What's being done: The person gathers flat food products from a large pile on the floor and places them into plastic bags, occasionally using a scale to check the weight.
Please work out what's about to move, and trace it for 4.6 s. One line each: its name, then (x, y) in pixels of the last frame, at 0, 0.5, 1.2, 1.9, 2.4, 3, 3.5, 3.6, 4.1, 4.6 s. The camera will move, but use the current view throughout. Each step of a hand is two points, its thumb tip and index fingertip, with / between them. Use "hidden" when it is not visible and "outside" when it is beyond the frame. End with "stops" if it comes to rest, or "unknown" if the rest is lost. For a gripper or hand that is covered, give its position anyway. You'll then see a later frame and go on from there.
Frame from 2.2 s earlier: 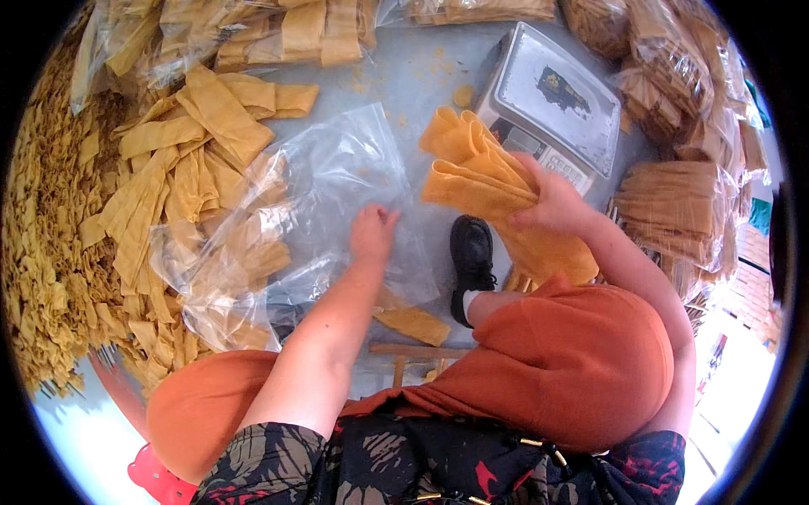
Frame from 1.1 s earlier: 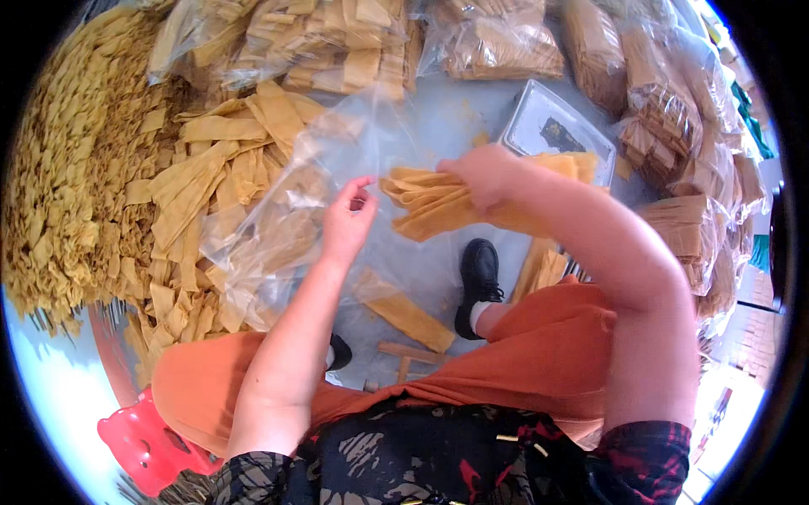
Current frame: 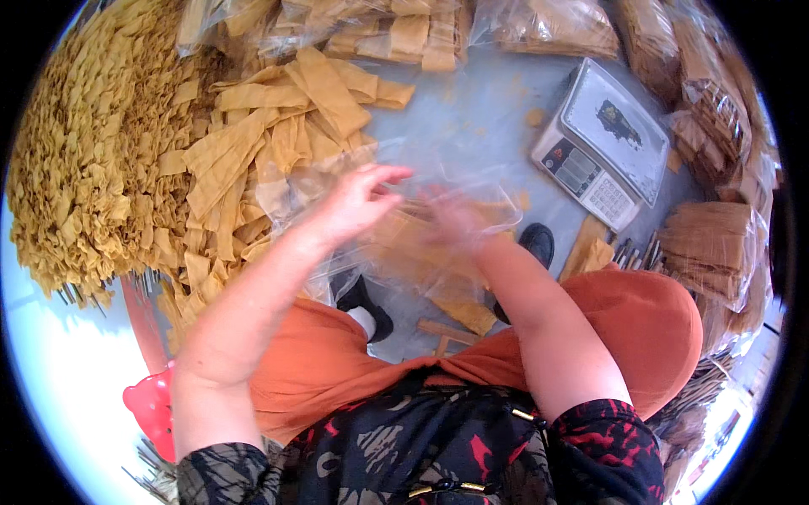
clear plastic bag: (379, 227) (357, 232) stops
bundle of yellow tofu skin strips: (423, 252) (417, 226) stops
bundle of yellow tofu skin strips: hidden hidden (277, 249) (206, 248) (265, 220) (265, 189) (223, 192) (231, 204) (262, 202) (263, 191)
left hand: (398, 198)/(407, 173) (297, 253)/(313, 236) (259, 264)/(249, 252) (159, 260)/(154, 249) (207, 201)/(221, 191) (257, 187)/(260, 172) (199, 203)/(201, 193) (190, 199)/(195, 192) (231, 189)/(228, 182) (241, 181)/(232, 172)
right hand: (426, 231)/(421, 190) (500, 231)/(487, 198) (262, 338)/(226, 310) (267, 166)/(255, 122) (353, 181)/(355, 182) (312, 107)/(319, 94) (311, 99)/(308, 100) (356, 88)/(360, 83) (374, 67)/(380, 71) (407, 87)/(418, 86)

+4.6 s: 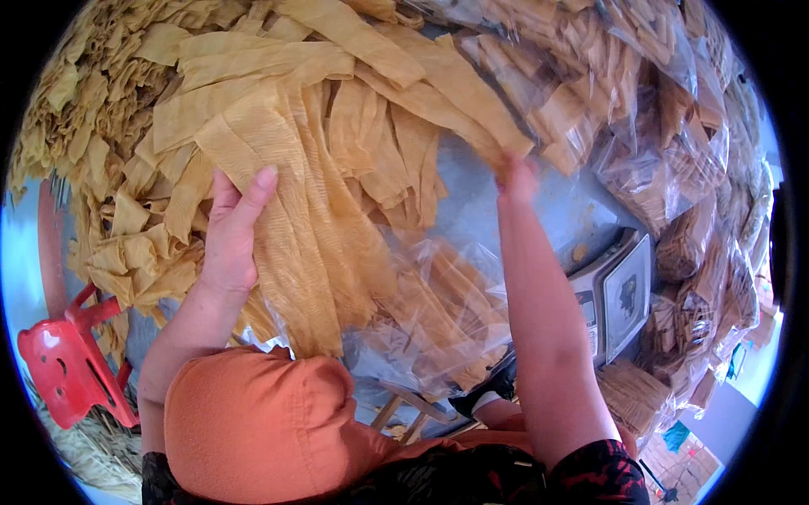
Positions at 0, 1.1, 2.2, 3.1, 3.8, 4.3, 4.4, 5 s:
clear plastic bag: (417, 316) hidden (417, 291) (411, 307) (403, 313) (393, 302) (397, 308) (381, 317)
bundle of yellow tofu skin strips: (297, 215) outside (595, 368) (531, 365) (495, 348) (445, 327) (436, 335) (427, 347)
left hand: (267, 176)/(252, 142) outside/(642, 474) (491, 355)/(511, 332) (515, 351)/(529, 337) (502, 363)/(523, 351) (476, 385)/(484, 377) (497, 361)/(506, 344) (315, 170)/(320, 138)

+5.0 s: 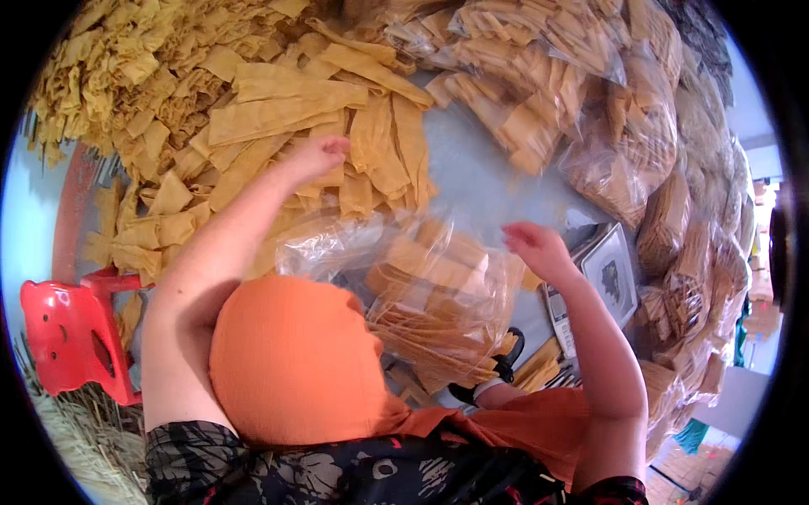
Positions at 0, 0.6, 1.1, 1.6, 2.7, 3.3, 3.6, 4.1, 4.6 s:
bundle of yellow tofu skin strips: hidden (369, 152) (337, 197) (322, 199) (347, 193) (317, 194) (300, 191) (320, 199) (306, 194)
left hand: (345, 160)/(348, 142) (325, 161)/(333, 167) (336, 162)/(339, 163) (319, 161)/(336, 169) (340, 199)/(330, 196) (318, 188)/(326, 178) (290, 155)/(301, 148) (312, 161)/(332, 165) (291, 153)/(312, 155)
right hand: (510, 243)/(506, 231) (370, 157)/(383, 156) (383, 204)/(382, 196) (400, 166)/(415, 174) (408, 202)/(392, 184) (404, 161)/(423, 155) (391, 184)/(394, 187) (379, 259)/(383, 248) (407, 156)/(412, 155)

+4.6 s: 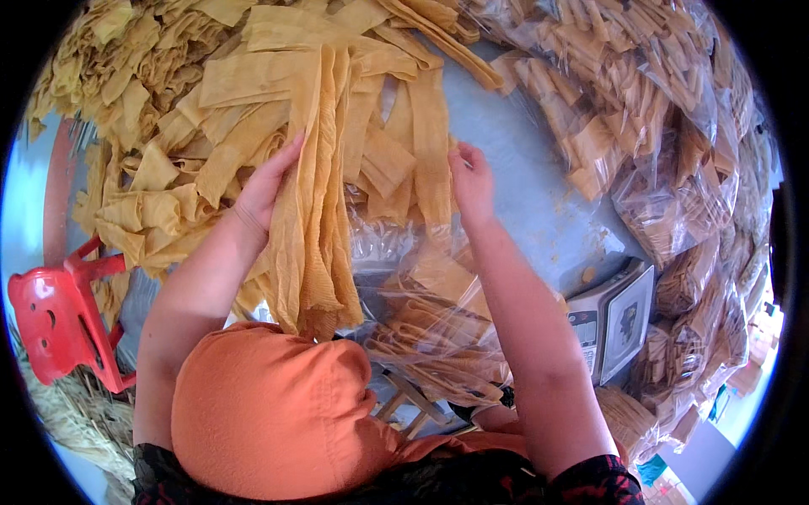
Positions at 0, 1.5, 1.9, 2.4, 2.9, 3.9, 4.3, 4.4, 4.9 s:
bundle of yellow tofu skin strips: (316, 196) (308, 149) (268, 140) (241, 186) (272, 166) (547, 464) (537, 428) (541, 427) (587, 411)
left hand: (299, 137)/(328, 140) (244, 107)/(294, 97) (202, 98)/(256, 77) (180, 134)/(212, 91) (211, 105)/(274, 85) (581, 450)/(581, 405) (576, 382)/(567, 365) (581, 376)/(572, 357) (623, 361)/(614, 342)
right hand: (452, 149)/(456, 145) (366, 176)/(369, 128) (312, 139)/(353, 78) (399, 177)/(418, 162) (511, 168)/(505, 150) (637, 402)/(626, 392) (621, 404)/(611, 355) (628, 410)/(605, 354) (587, 423)/(631, 356)

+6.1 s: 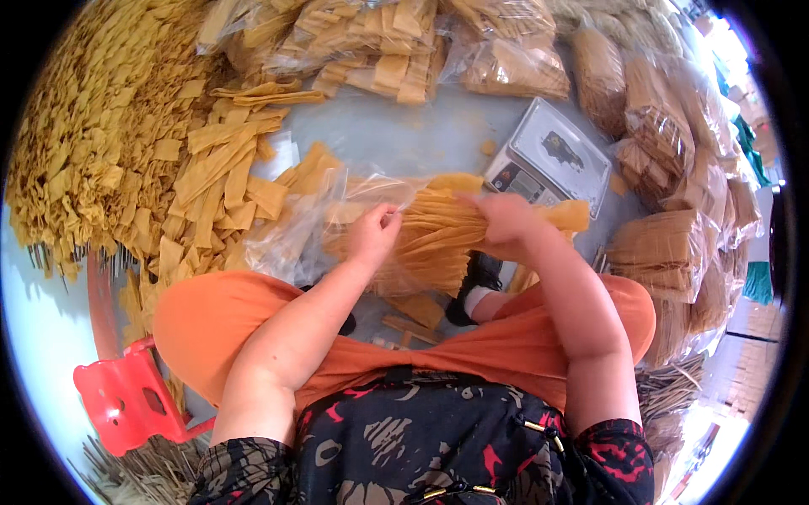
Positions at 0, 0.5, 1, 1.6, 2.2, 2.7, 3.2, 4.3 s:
bundle of yellow tofu skin strips: (468, 221) (418, 240) (402, 261) (391, 261) (407, 270) stops
bundle of yellow tofu skin strips: hidden hidden hidden hidden (269, 196) (277, 166) (281, 154) (243, 145)
left hand: (399, 215)/(394, 212) (403, 207)/(403, 205) (386, 234)/(377, 223) (352, 151)/(349, 136) (264, 218)/(264, 186) (274, 176)/(274, 160) (230, 212)/(233, 190) (222, 145)/(210, 132)
right hand: (489, 238)/(460, 196) (420, 260)/(397, 225) (402, 282)/(391, 245) (422, 267)/(416, 233) (326, 208)/(326, 203) (297, 173)/(291, 154) (294, 146)/(293, 137) (251, 160)/(255, 140)

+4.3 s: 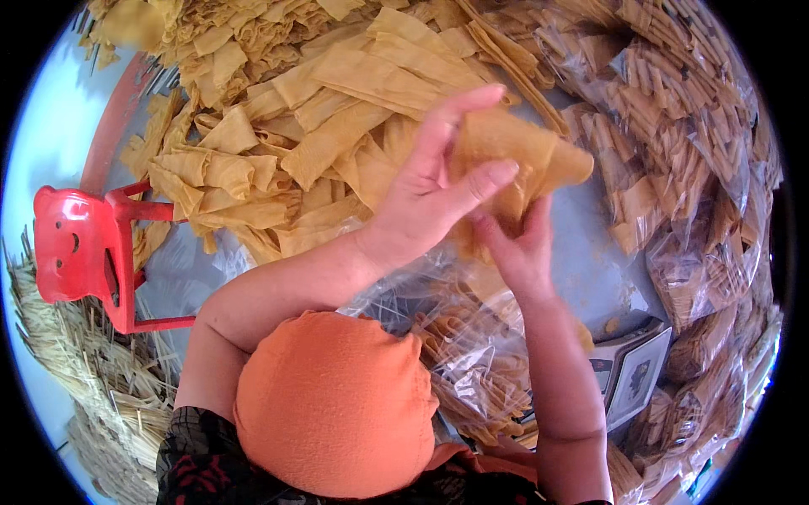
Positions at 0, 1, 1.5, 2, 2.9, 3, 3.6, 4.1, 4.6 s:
bundle of yellow tofu skin strips: (506, 170) (540, 132) (547, 153) (589, 162) (577, 202) (581, 211) (660, 376) (575, 448) (559, 416)
left hand: (502, 164)/(491, 95) (490, 95)/(488, 87) (399, 132)/(399, 105) (380, 188)/(381, 161) (428, 189)/(432, 165) (430, 191)/(435, 144) (765, 321)/(717, 284) (567, 488)/(585, 430) (583, 414)/(577, 395)
right hand: (493, 204)/(513, 163) (524, 174)/(550, 127) (523, 180)/(563, 141) (579, 166)/(619, 145) (632, 186)/(630, 165) (632, 191)/(624, 165) (726, 392)/(728, 320) (607, 454)/(667, 394) (563, 448)/(590, 389)

